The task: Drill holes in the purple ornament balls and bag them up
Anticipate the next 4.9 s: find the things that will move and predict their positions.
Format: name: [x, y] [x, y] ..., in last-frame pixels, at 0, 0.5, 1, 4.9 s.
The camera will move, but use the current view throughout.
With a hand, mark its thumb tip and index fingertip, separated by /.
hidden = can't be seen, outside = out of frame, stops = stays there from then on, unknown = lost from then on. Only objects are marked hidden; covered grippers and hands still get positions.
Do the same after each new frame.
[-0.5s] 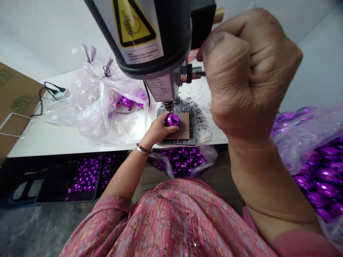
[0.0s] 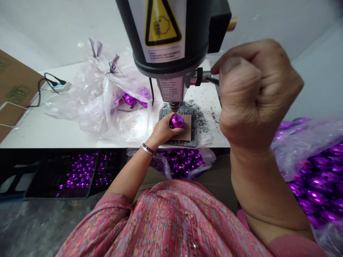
drill press lever with red knob: [213, 81] [213, 91] [213, 94] hidden
clear plastic bag with purple ties: [105, 96] [105, 96] [105, 96] [42, 75]
left hand: [181, 129]/[177, 114] [181, 129]/[178, 116] [182, 129]/[178, 118] [19, 76]/[26, 75]
right hand: [233, 63]/[209, 77] [217, 100]/[208, 90] [216, 109]/[207, 98] unknown

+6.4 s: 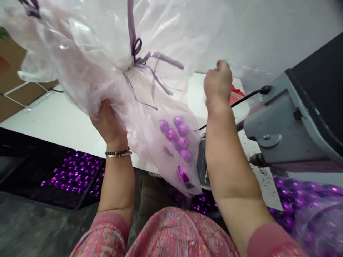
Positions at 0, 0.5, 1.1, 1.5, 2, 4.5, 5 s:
clear plastic bag with purple ties: [126, 96] [150, 114] stops
purple ornament ball: hidden hidden [154, 124] [156, 126] [202, 176] [225, 159] [225, 160]
left hand: [109, 100]/[98, 92] [123, 110]/[97, 95] [157, 127]/[152, 122] [157, 129]/[155, 119] [206, 195]/[195, 163] [228, 169]/[225, 153] [228, 169]/[224, 153]
right hand: [213, 68]/[214, 59] [190, 149]/[185, 138] [174, 152]/[174, 141] [178, 153]/[175, 143] [202, 184]/[195, 163] unknown

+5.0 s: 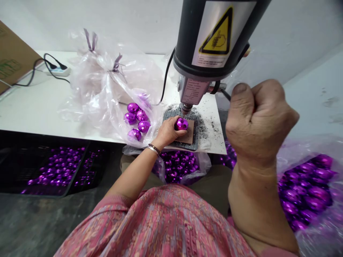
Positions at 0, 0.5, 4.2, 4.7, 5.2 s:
drill press lever with red knob: [227, 96] [226, 102] hidden hidden [238, 83]
purple ornament ball: [135, 135] [135, 135] [175, 124] [180, 124] [181, 124]
left hand: [184, 131]/[182, 119] [184, 131]/[182, 119] [178, 126]/[174, 117] [182, 130]/[181, 118] [184, 131]/[182, 121]
right hand: [242, 85]/[236, 103] [237, 109]/[239, 85] unknown

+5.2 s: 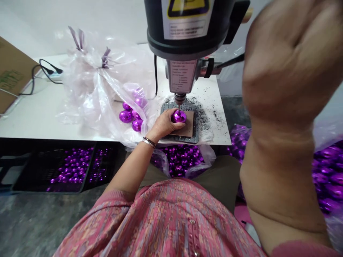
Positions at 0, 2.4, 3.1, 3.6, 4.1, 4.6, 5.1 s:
drill press lever with red knob: [237, 60] hidden hidden [238, 59] [234, 59] [235, 61] [224, 81]
purple ornament ball: [138, 125] [138, 125] [134, 121] [160, 123] [172, 117] [178, 117] [179, 117]
left hand: [182, 124]/[180, 114] [164, 150]/[164, 138] [143, 127]/[130, 115] [163, 126]/[160, 115] [176, 122]/[172, 110] [180, 124]/[180, 110] [182, 125]/[180, 112]

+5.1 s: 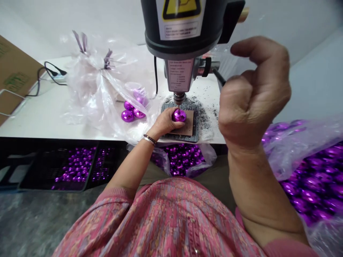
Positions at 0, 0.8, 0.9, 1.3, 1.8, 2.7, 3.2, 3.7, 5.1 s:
drill press lever with red knob: [221, 79] [216, 87] [212, 95] [234, 60] [234, 60] [237, 49] [237, 49] [237, 49] [234, 51]
purple ornament ball: [128, 116] [128, 116] [128, 116] [128, 116] [128, 116] [128, 116] [127, 117] [117, 116] [177, 115]
left hand: [183, 124]/[180, 111] [184, 124]/[182, 111] [184, 124]/[181, 111] [182, 128]/[178, 116] [171, 144]/[170, 129] [174, 139]/[163, 120] [121, 119]/[123, 111] [126, 122]/[119, 105] [178, 123]/[178, 107]
right hand: [238, 83]/[229, 48] [222, 105]/[212, 84] [219, 108]/[210, 89] outside [283, 2]/outside outside unknown

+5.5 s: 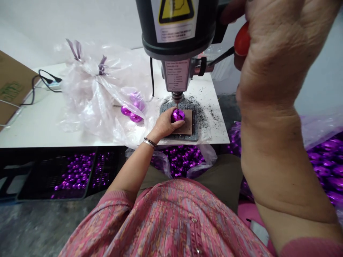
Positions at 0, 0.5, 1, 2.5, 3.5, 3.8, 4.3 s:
drill press lever with red knob: [228, 54] [217, 74] [215, 81] [229, 60] [224, 61] stops
purple ornament ball: [136, 116] [136, 116] [136, 116] [134, 117] [161, 121] [167, 115] [175, 116]
left hand: [182, 122]/[179, 109] [183, 122]/[179, 115] [183, 122]/[180, 115] [133, 119]/[132, 113] [156, 118]/[159, 112] [172, 118]/[168, 111] [178, 122]/[176, 109]
right hand: outside/[221, 48] [234, 69]/[213, 53] [223, 90]/[209, 72] [255, 14]/[222, 20] [260, 7]/[217, 44] [256, 7]/[219, 45] [259, 11]/[223, 54]

